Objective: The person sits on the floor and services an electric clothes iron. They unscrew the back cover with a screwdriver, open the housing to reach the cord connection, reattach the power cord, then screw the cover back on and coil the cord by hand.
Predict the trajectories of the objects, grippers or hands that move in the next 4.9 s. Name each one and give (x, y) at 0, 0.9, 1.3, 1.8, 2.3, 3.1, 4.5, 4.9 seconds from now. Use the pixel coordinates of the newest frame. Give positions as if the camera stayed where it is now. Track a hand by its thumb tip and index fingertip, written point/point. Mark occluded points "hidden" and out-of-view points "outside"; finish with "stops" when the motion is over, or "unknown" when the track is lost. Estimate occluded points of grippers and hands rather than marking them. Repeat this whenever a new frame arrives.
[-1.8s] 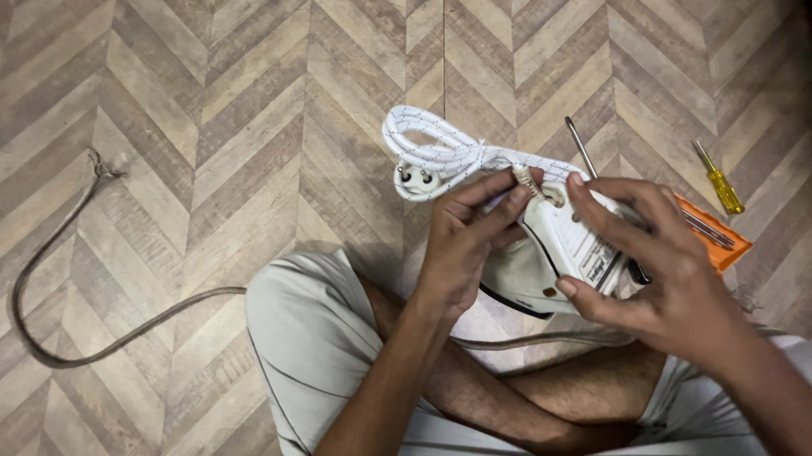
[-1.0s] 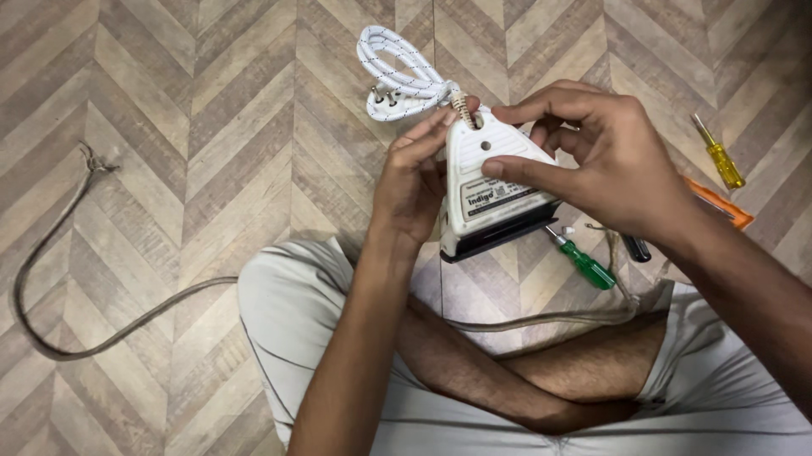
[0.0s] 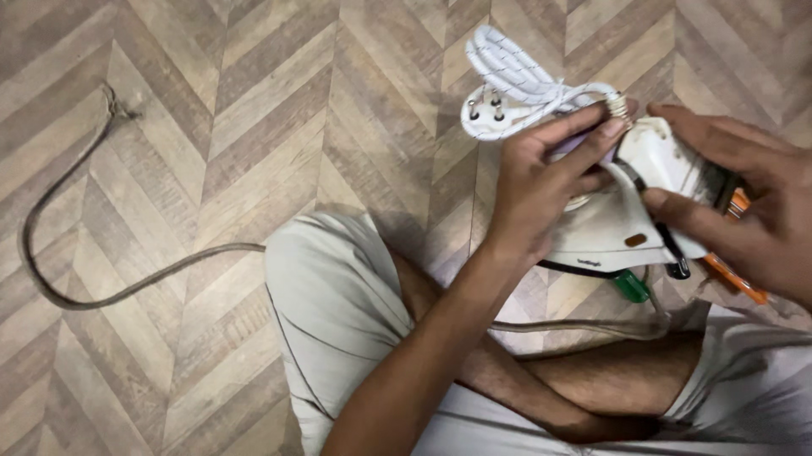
white and purple clothes iron with cord: (603, 222) (587, 219) (590, 216) (586, 216) (585, 215) (617, 254) (587, 174) (587, 174)
white iron back cover: (672, 171) (735, 161) (699, 179) (683, 171) (693, 166) (688, 255) (601, 115) (602, 116)
left hand: (615, 129)/(613, 101) (627, 136)/(625, 113) (615, 128)/(617, 106) (613, 124)/(617, 108) (610, 122)/(606, 107) (635, 171)/(646, 150) (590, 102)/(579, 131) (600, 102)/(585, 133)
right hand: (650, 201)/(659, 111) (711, 167)/(662, 109) (690, 193)/(669, 112) (671, 187)/(666, 110) (681, 158)/(637, 115) (681, 200)/(652, 203) (640, 103)/(595, 122) (636, 104)/(595, 113)

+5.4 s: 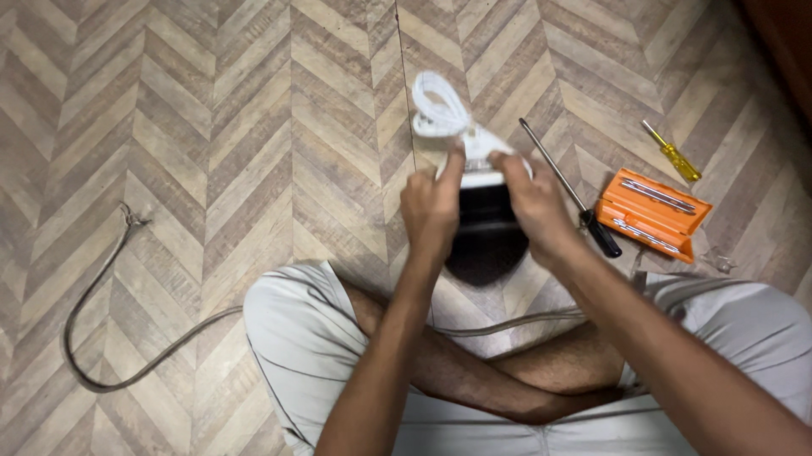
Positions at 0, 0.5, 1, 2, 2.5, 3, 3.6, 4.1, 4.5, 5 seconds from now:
white and purple clothes iron with cord: (485, 209) (515, 197) (515, 195) (537, 253) (551, 272) (533, 269) (538, 269) (530, 280) (522, 289) (515, 282)
white iron back cover: (482, 158) (521, 172) (517, 170) (556, 259) (597, 292) (556, 289) (563, 286) (546, 301) (540, 326) (536, 316)
left hand: (457, 143)/(456, 188) (490, 165)/(500, 191) (491, 166)/(508, 177) (548, 251)/(544, 238) (590, 284)/(577, 278) (542, 278)/(531, 255) (557, 277)/(549, 254) (535, 286)/(536, 265) (527, 327)/(519, 284) (527, 331)/(521, 270)
right hand: (497, 151)/(481, 160) (541, 179)/(525, 171) (535, 172)/(518, 165) (593, 249)/(570, 239) (624, 269)/(601, 271) (571, 259)/(556, 259) (574, 261)/(557, 259) (564, 271)/(548, 271) (591, 296)/(549, 288) (567, 303)/(548, 280)

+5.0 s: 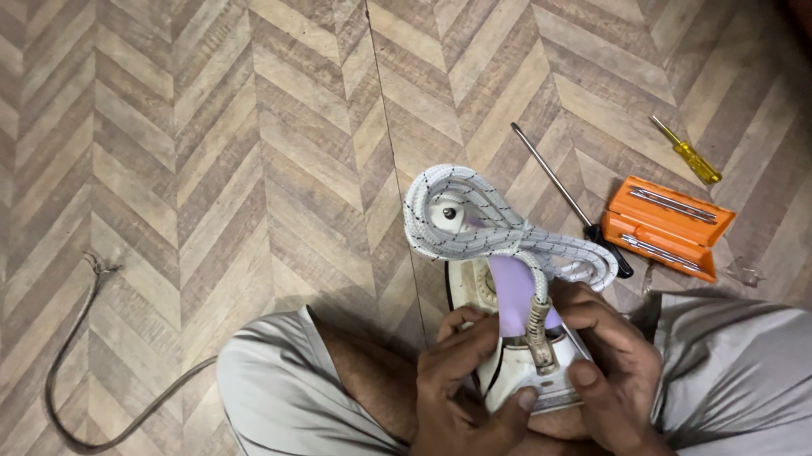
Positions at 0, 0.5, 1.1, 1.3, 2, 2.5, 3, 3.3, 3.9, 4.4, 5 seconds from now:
white and purple clothes iron with cord: (514, 336) (506, 317) (491, 237) (486, 239) (496, 266) (510, 296) (521, 303) (525, 304) (459, 245) (441, 240) (442, 243)
white iron back cover: (539, 377) (522, 343) (486, 226) (481, 228) (504, 272) (520, 306) (533, 317) (540, 315) (503, 261) (488, 257) (490, 260)
green-handled screwdriver: (551, 284) (551, 284) (551, 284) (551, 284) (581, 269) (746, 377) (692, 371) (646, 368) (584, 309) (576, 302) (574, 293)
left hand: (530, 395)/(519, 324) (508, 335)/(502, 299) (465, 208)/(486, 228) (460, 205)/(477, 214) (490, 260)/(500, 248) (509, 302)/(511, 274) (527, 315)/(529, 284) (536, 309)/(535, 279) (497, 259)/(478, 240) (489, 263)/(470, 238) (489, 261)/(465, 250)
right hand: (574, 366)/(551, 327) (541, 298)/(531, 305) (488, 171)/(478, 196) (485, 173)/(491, 193) (600, 303)/(609, 285) (684, 325)/(700, 302) (679, 340)/(689, 310) (678, 344)/(687, 310) (621, 355)/(639, 325) (594, 339)/(592, 319) (624, 322)/(609, 286)

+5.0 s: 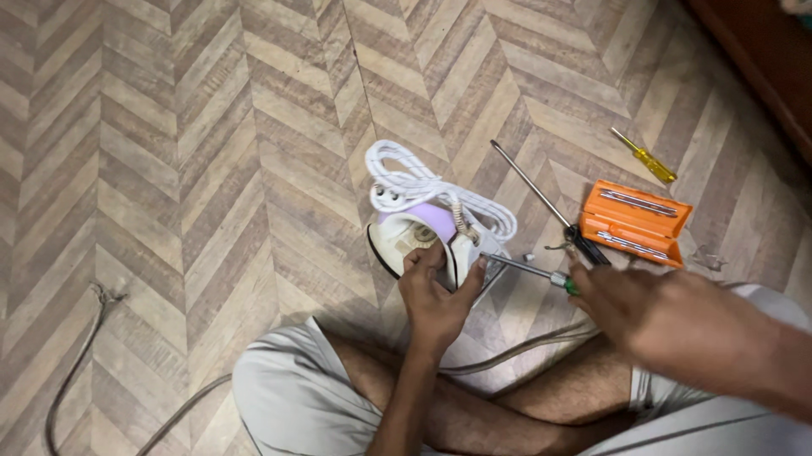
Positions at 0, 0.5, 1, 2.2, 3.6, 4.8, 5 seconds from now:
white and purple clothes iron with cord: (436, 250) (436, 245) (436, 242) (432, 239) (425, 236) (421, 230) (419, 231)
white iron back cover: (482, 262) (481, 256) (482, 253) (477, 252) (467, 245) (460, 241) (460, 242)
green-handled screwdriver: (558, 279) (549, 273) (552, 277) (544, 273) (532, 257) (524, 250) (517, 247)
left hand: (482, 262)/(458, 255) (478, 257)/(452, 234) (478, 254)/(452, 230) (475, 247)/(452, 229) (466, 242)/(449, 225) (459, 235)/(443, 231) (458, 236)/(443, 231)
right hand: (606, 304)/(589, 273) (605, 304)/(574, 272) (590, 313)/(574, 273) (563, 302)/(567, 269) (560, 290)/(552, 266) (547, 276)/(554, 247) (576, 267)/(543, 239)

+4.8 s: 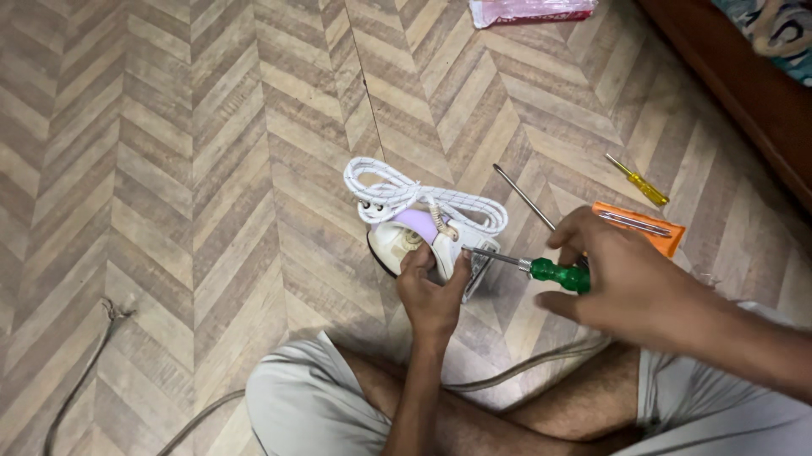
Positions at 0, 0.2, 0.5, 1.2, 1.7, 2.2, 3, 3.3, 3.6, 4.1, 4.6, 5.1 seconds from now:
white and purple clothes iron with cord: (429, 248) (427, 249) (431, 250) (432, 252) (432, 254) (432, 248) (438, 237) (484, 272) (508, 279) (513, 278) (539, 283) (560, 299)
white iron back cover: (467, 258) (466, 259) (468, 262) (471, 263) (472, 265) (471, 258) (455, 240) (486, 255) (502, 259) (508, 265) (553, 274) (579, 287)
green-handled screwdriver: (530, 266) (525, 263) (526, 279) (533, 279) (534, 279) (534, 260) (608, 268) (644, 206) (598, 218) (597, 222) (646, 215) (661, 216)
left hand: (466, 253)/(451, 249) (465, 254)/(451, 250) (466, 259)/(450, 246) (471, 259)/(452, 239) (474, 261)/(458, 239) (467, 256)/(451, 242) (445, 229)/(444, 219) (460, 241)/(473, 243) (481, 245)/(498, 251) (524, 274)/(513, 245) (554, 293)/(547, 261) (592, 330)/(572, 261)
right hand: (552, 292)/(558, 264) (580, 283)/(548, 256) (540, 298)/(552, 290) (545, 281)/(556, 275) (570, 294)/(577, 280) (591, 284)/(568, 259) (629, 301)/(635, 283) (581, 278)/(597, 268) (544, 262)/(571, 267) (546, 270)/(572, 260) (596, 255)/(615, 260) (611, 255)/(634, 257)

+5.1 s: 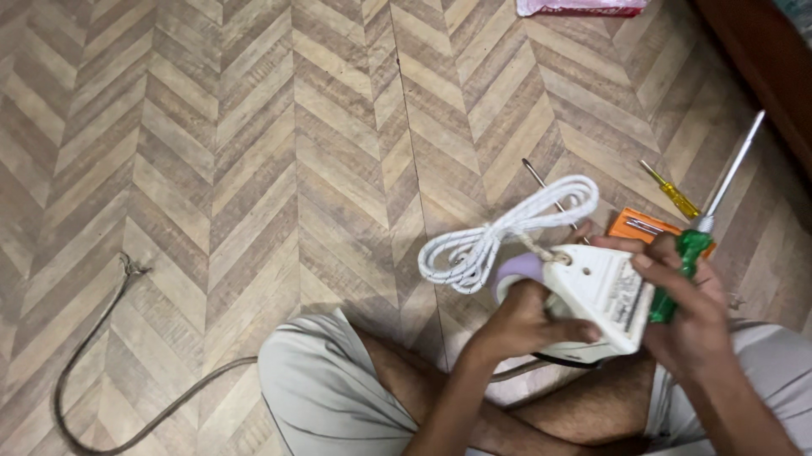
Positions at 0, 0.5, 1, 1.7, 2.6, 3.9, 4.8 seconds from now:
white and purple clothes iron with cord: (581, 301) (539, 307) (529, 320) (527, 325) (482, 278) (405, 267) (402, 281)
white iron back cover: (603, 291) (564, 304) (545, 330) (539, 332) (516, 291) (444, 273) (444, 286)
green-handled screwdriver: (700, 228) (698, 315) (675, 388) (632, 393) (593, 326) (504, 298) (506, 310)
left hand: (613, 336)/(598, 265) (549, 318)/(544, 302) (525, 358)/(537, 269) (524, 356)/(543, 291) (516, 316)/(514, 257) (455, 297)/(429, 255) (457, 306)/(413, 282)
right hand: (641, 263)/(665, 267) (718, 341)/(722, 335) (710, 424)/(729, 389) (681, 441)/(689, 395) (619, 369)/(621, 320) (520, 314)/(520, 290) (525, 326)/(525, 304)

